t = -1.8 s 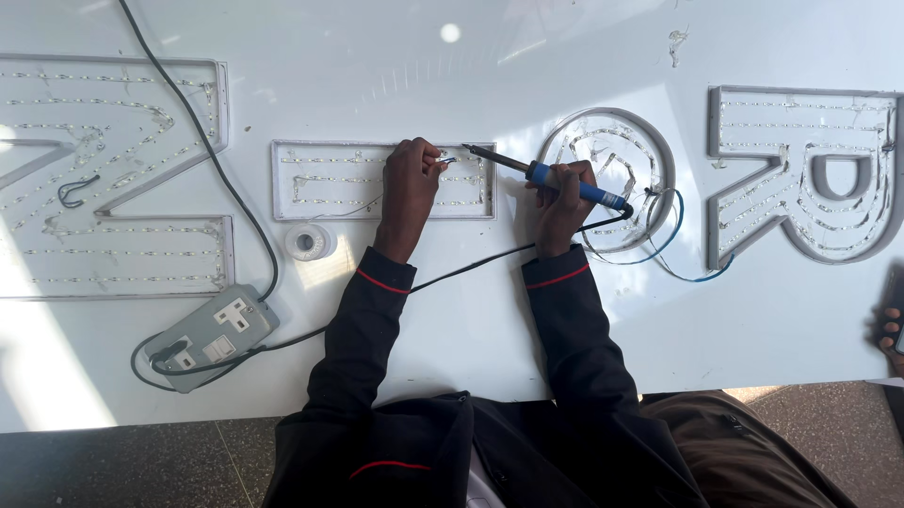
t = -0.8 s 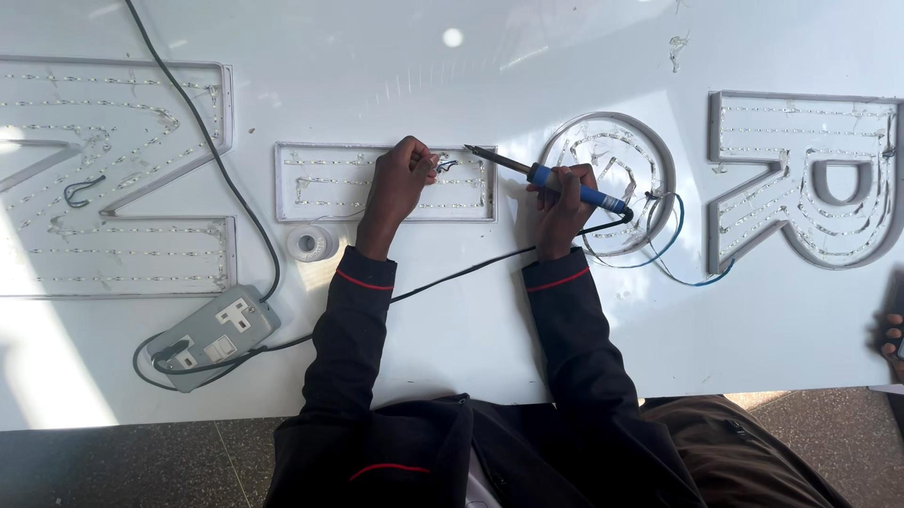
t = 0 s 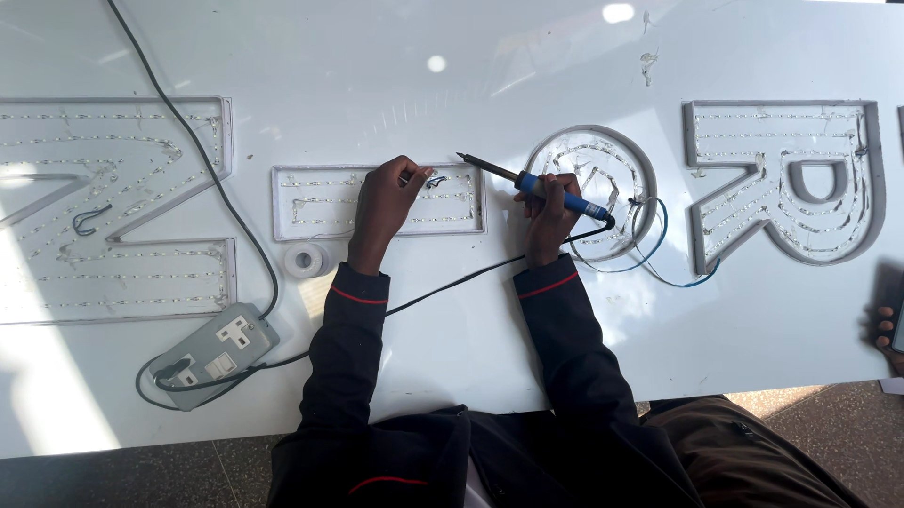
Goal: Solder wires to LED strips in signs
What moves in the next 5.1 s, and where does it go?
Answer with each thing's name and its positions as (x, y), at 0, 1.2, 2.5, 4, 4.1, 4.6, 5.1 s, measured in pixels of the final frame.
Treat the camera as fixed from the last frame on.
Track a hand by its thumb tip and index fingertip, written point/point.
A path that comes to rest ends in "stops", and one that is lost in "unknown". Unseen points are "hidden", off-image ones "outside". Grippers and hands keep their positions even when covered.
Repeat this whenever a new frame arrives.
blue soldering iron: (534, 185) (535, 180) (562, 261) (654, 246) (652, 244) (711, 212) (699, 197)
white spool of solder wire: (304, 261) (304, 261) (226, 339) (374, 339) (376, 337) (547, 271) (556, 301)
gray double power socket box: (213, 356) (213, 356) (204, 370) (304, 350) (311, 342) (481, 269) (489, 272)
left hand: (425, 172)/(423, 184) (413, 241)/(401, 255) (246, 329)/(181, 319) (391, 344)/(364, 326) (404, 338)/(369, 320) (561, 269)/(545, 257) (556, 305)/(569, 291)
right hand: (549, 174)/(542, 182) (551, 171)/(544, 175) (570, 283)/(564, 277) (680, 262)/(671, 250) (680, 256)/(670, 249) (741, 215)/(726, 202) (724, 202)/(709, 185)

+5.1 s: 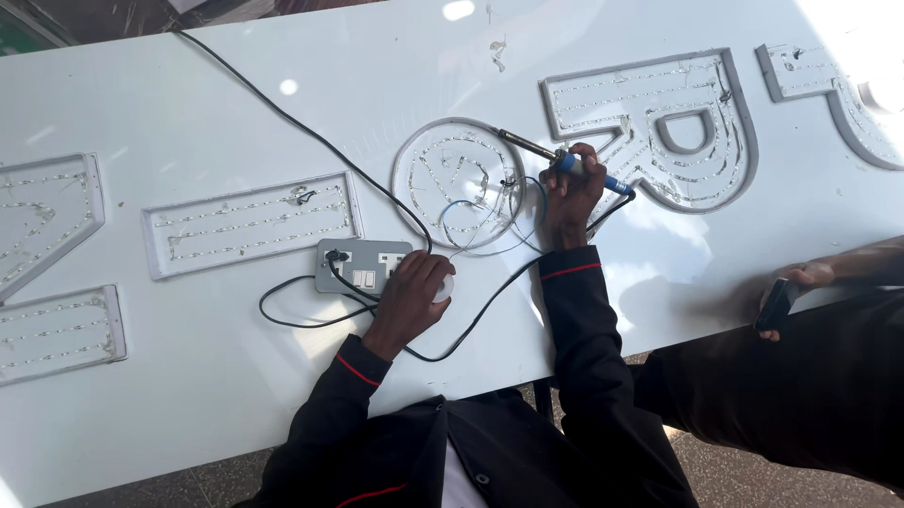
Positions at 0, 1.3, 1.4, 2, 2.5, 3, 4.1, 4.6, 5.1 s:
blue soldering iron: (566, 161) (548, 134) (531, 141) (550, 134) (551, 134) (537, 136) (517, 143) (529, 137) (568, 139)
thin blue and white wires: (507, 246) (513, 243) (512, 240) (514, 240) (514, 241) (518, 238) (507, 239) (519, 236) (525, 236)
left hand: (446, 289)/(451, 274) (496, 181)/(495, 179) (498, 180)/(497, 178) (508, 190)/(510, 184) (499, 176)/(496, 177) (501, 186)/(498, 175) (492, 186)/(490, 181) (497, 188)/(493, 176) (501, 191)/(501, 186)
right hand: (588, 161)/(573, 148) (566, 145)/(556, 122) (526, 157)/(523, 144) (524, 166)/(537, 149) (525, 170)/(537, 151) (506, 174)/(526, 156) (495, 172)/(510, 166) (501, 167)/(516, 159) (582, 148)/(579, 131)

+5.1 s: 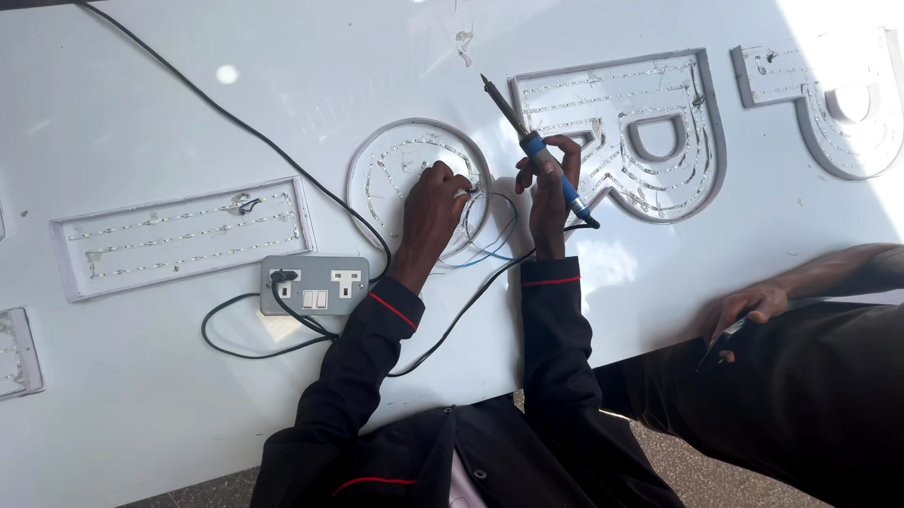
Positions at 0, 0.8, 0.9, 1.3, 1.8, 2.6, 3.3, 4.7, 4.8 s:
blue soldering iron: (535, 148) (570, 158) (569, 161) (570, 166) (567, 175) (561, 176) (558, 177) (551, 177) (550, 176)
right hand: (550, 160)/(547, 139) (599, 154)/(575, 150) (598, 153)/(575, 151) (598, 155)/(574, 158) (596, 156)/(573, 167) (592, 155)/(568, 168) (585, 153)/(563, 167) (577, 151)/(556, 167) (574, 154)/(554, 168)

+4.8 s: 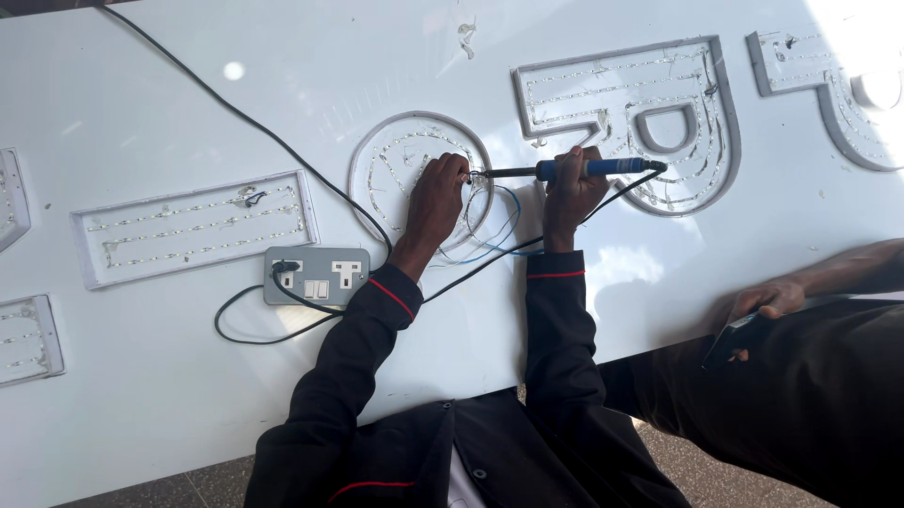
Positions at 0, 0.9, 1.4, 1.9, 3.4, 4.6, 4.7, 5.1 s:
blue soldering iron: (554, 169) (582, 162) (580, 161) (580, 160) (573, 159) (577, 156) (571, 149) (556, 114)
left hand: (464, 175)/(466, 176) (462, 176)/(463, 175) (464, 189)/(463, 185) (451, 189)/(457, 176) (410, 315)/(415, 308) (420, 152)/(421, 146) (432, 160)/(432, 156) (424, 170)/(426, 169)
right hand: (578, 146)/(558, 161) (614, 148)/(588, 152) (614, 146)/(588, 152) (612, 145)/(587, 151) (604, 142)/(580, 148) (613, 135)/(582, 145) (606, 124)/(575, 139) (590, 82)/(559, 106)

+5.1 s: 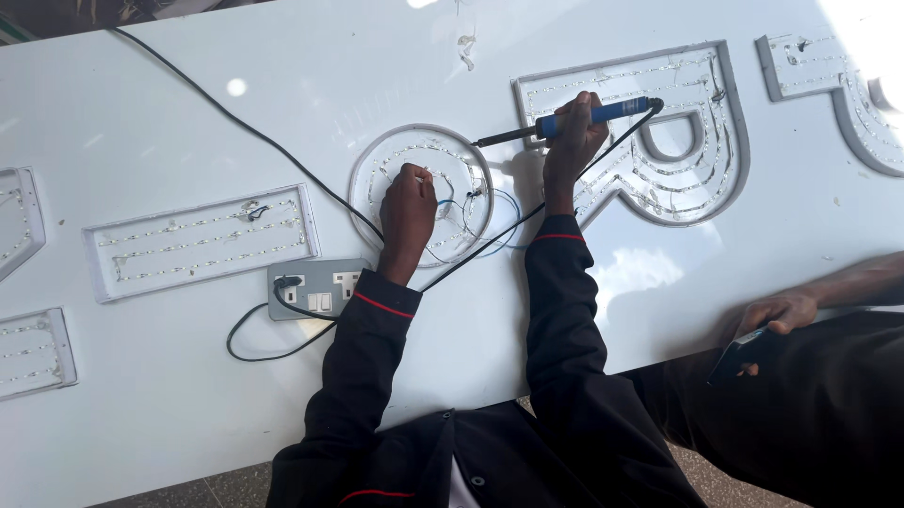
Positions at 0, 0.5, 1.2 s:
blue soldering iron: (554, 126) (572, 110) (557, 116)
left hand: (423, 181)/(425, 180) (479, 247)/(477, 250) (455, 209)/(460, 208)
right hand: (587, 93)/(557, 117) (612, 93)/(586, 86) (578, 95)/(565, 109)

